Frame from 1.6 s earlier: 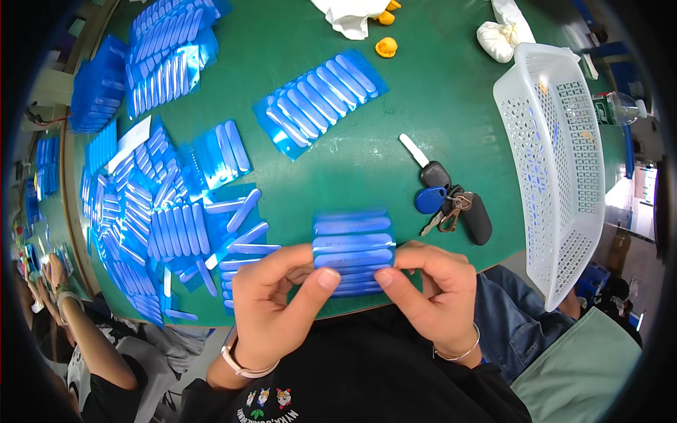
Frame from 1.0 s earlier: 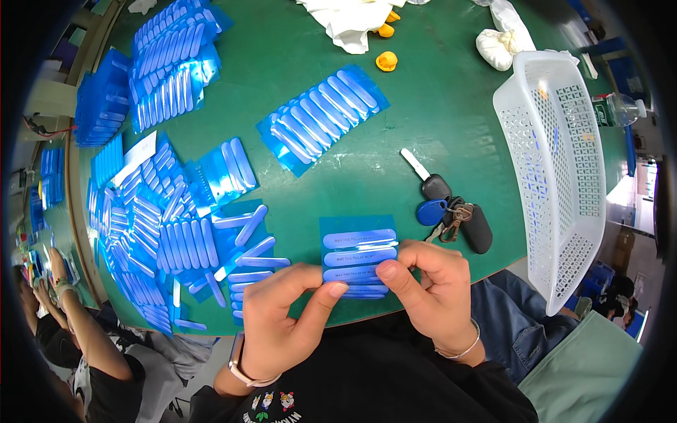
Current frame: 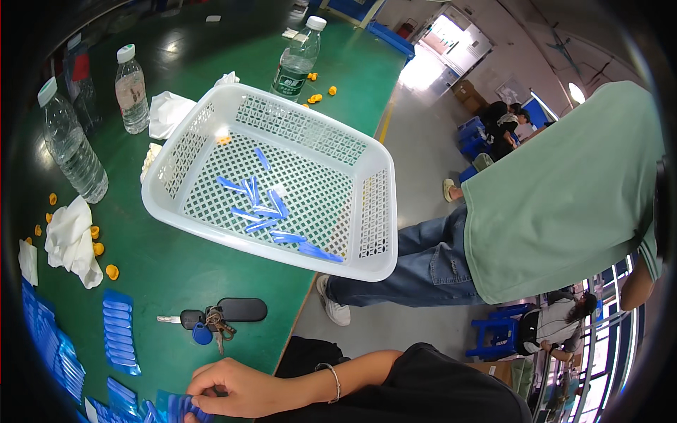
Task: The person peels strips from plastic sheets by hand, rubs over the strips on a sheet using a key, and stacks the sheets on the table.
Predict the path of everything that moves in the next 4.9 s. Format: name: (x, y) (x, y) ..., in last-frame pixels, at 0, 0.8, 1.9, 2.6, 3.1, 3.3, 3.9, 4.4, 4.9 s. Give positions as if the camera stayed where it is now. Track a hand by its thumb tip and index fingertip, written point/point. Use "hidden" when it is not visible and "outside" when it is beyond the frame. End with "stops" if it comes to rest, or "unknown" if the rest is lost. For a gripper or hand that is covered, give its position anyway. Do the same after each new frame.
bunch of keys with blue and black fobs: (215, 318) (215, 318) (215, 318) (216, 326) (257, 324) (257, 331) (238, 357) (230, 363) (229, 368)
blue plastic sheet of strips: (178, 407) (162, 376) hidden (208, 378) (216, 370) (216, 366) (221, 364) (221, 367) (216, 363)
left hand: (187, 410)/(195, 422) (178, 405)/(188, 413) (191, 412)/(176, 411) (254, 412)/(217, 384) (277, 409)/(236, 378) (290, 404)/(250, 371) (296, 404)/(256, 367) (297, 408)/(253, 368) (296, 410)/(250, 368)
right hand: (199, 404)/(199, 402) (190, 400)/(197, 391) (190, 363)/(181, 347) (207, 350)/(195, 326) (251, 348)/(240, 322) (251, 349)/(236, 330) (235, 361)/(228, 350) (230, 360)/(219, 353) (229, 367)/(218, 364)

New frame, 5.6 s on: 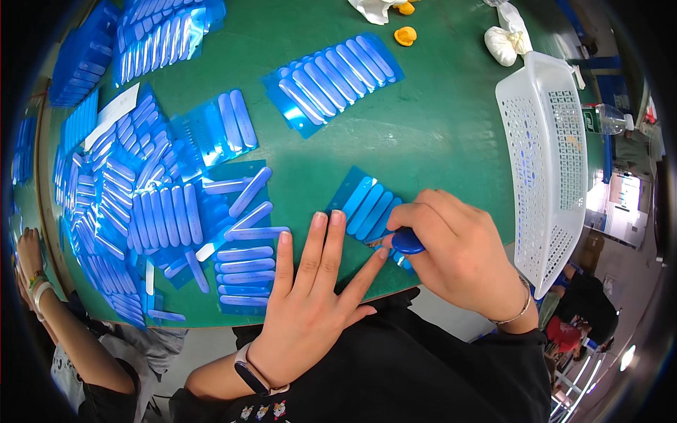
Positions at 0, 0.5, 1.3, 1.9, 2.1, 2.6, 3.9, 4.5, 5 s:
bunch of keys with blue and black fobs: (406, 242) (439, 199) (418, 207) (411, 197) (417, 197) (415, 167) (435, 233) (418, 245) (435, 197)
blue plastic sheet of strips: (376, 215) hidden hidden (389, 217) (391, 218) (394, 219) (382, 217) stops
right hand: (414, 235)/(409, 215) (425, 193)/(430, 179) (405, 216)/(405, 206) (396, 206)/(396, 195) (403, 201)/(407, 187) (398, 177)/(403, 160) (436, 231)/(436, 213) (413, 237)/(416, 224) (423, 196)/(429, 186)

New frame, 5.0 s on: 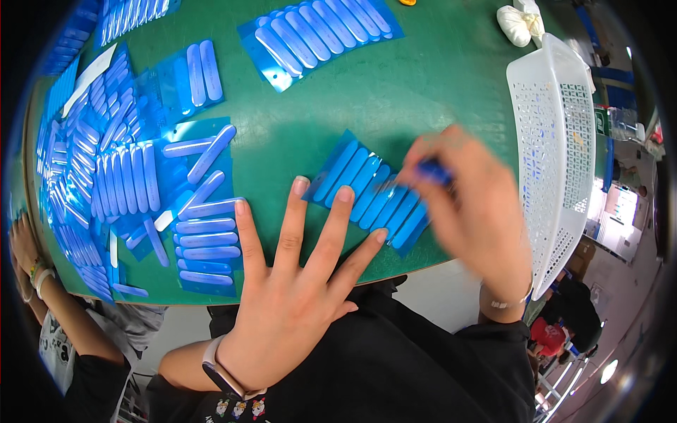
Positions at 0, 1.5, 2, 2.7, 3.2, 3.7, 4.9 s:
bunch of keys with blue and black fobs: (432, 173) (451, 164) stops
blue plastic sheet of strips: (370, 192) (331, 198) (205, 221) (155, 275) (272, 250) (327, 66) (326, 20)
left hand: (336, 314)/(377, 239) (344, 256)/(341, 210) (106, 246)/(79, 160) (132, 287)/(105, 226) (207, 277)/(180, 222) (186, 265)/(136, 238) (224, 288)/(174, 296)
right hand: (418, 171)/(426, 159) (423, 168)/(437, 141) (263, 300)/(245, 206) (191, 271)/(183, 224) (327, 245)/(321, 211) (373, 44)/(386, 30) (234, 30)/(205, 7)

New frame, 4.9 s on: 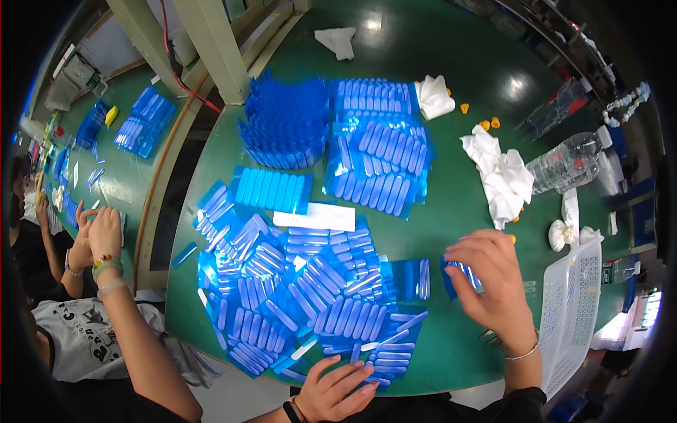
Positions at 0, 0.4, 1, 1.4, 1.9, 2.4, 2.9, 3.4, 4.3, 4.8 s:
bunch of keys with blue and black fobs: (492, 337) (492, 337) (492, 337) (492, 337) (492, 337) (492, 337) (492, 337) (492, 337) (520, 344) (492, 367)
blue plastic sheet of strips: (271, 189) (271, 189) (307, 221) (407, 316) (466, 343) (446, 342) (463, 356) (445, 356) (431, 364) (431, 365)
blue plastic sheet of strips: hidden hidden hidden hidden hidden hidden (469, 334) (460, 333) (446, 338) (446, 337)
left hand: (370, 384)/(370, 383) (370, 386)/(373, 380) (368, 391)/(368, 379) (366, 382)/(360, 378) (463, 406)/(451, 332) (431, 361)/(426, 326) (438, 363)/(439, 306) (427, 390)/(452, 359) (422, 408)/(454, 375) (408, 409)/(461, 379)
right hand: (455, 271)/(454, 260) (371, 224)/(354, 207) (351, 226)/(348, 213) (433, 315)/(417, 295) (452, 378)/(457, 371) (446, 388)/(466, 373) (462, 359)/(489, 326) (497, 331)/(499, 315) (513, 348)/(522, 335) (480, 368)/(489, 358)

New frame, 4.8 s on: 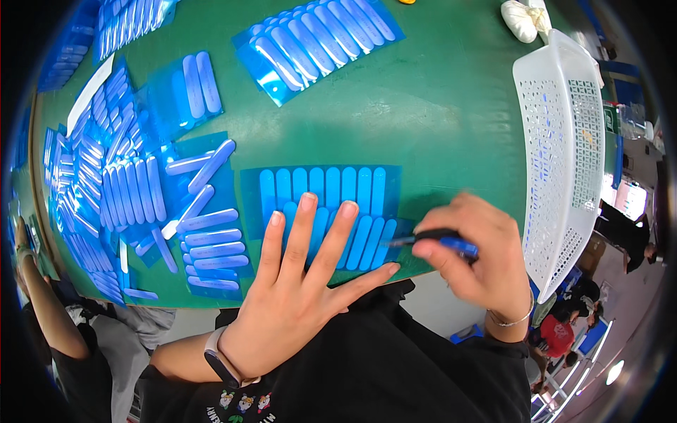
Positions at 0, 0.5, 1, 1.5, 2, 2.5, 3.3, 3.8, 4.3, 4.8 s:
bunch of keys with blue and black fobs: (444, 242) (450, 221) (437, 218) (422, 222) (404, 246) (386, 223) (361, 234) (364, 216) (333, 223) (310, 227)
blue plastic sheet of strips: (341, 241) (341, 238) (343, 239) (344, 236) (346, 236) (344, 235) (348, 234) (349, 232) (348, 231) (346, 228)
left hand: (333, 314)/(396, 263) (333, 313)/(399, 263) (338, 311)/(400, 262) (338, 312)/(404, 260) (341, 319)/(357, 269) (324, 303)/(357, 267) (324, 318)/(337, 281) (317, 302)/(326, 270) (307, 293)/(337, 277) (308, 294)/(335, 281)
right hand: (419, 244)/(432, 224) (421, 233)/(438, 207) (408, 238)/(426, 211) (395, 241)/(409, 212) (383, 267)/(399, 238) (368, 248)/(377, 221) (358, 247)/(367, 219) (352, 222)/(373, 196) (331, 244)/(344, 211) (318, 248)/(322, 218)

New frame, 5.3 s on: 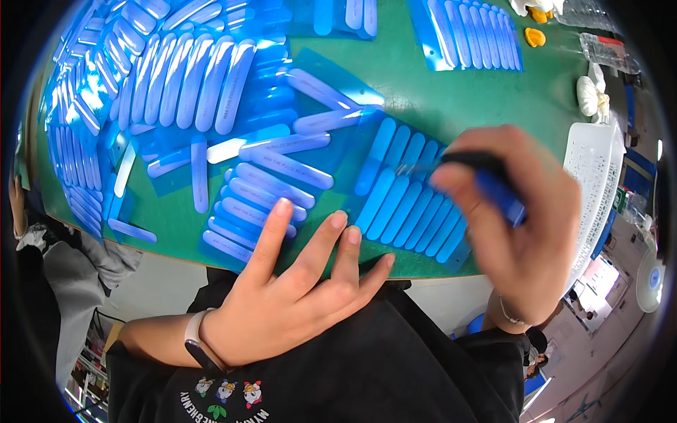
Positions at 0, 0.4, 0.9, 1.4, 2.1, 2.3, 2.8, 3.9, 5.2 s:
bunch of keys with blue and black fobs: (483, 178) (488, 136) (473, 123) (460, 169) (489, 176) (497, 172) (504, 176) (498, 145) (495, 180)
blue plastic sheet of strips: (413, 216) (410, 222) (393, 256) (397, 264) stops
blue plastic sheet of strips: (410, 152) (410, 152) (410, 152) (412, 169) (423, 174) (420, 166) (418, 169) (424, 170) (412, 170)
left hand: (342, 282)/(379, 263) (376, 289)/(378, 230) (355, 263)/(363, 248) (358, 266)/(356, 255) (358, 271)/(352, 266) (357, 264)/(354, 259) (364, 294)/(379, 222) (371, 283)/(373, 214) (357, 244)/(402, 221)
right hand: (445, 180)/(458, 157) (442, 142)/(458, 124) (432, 140)/(454, 111) (437, 167)/(453, 138) (460, 167)/(477, 145) (458, 174)/(476, 146) (470, 182)/(484, 157) (462, 162)/(477, 146) (482, 174)/(495, 156)

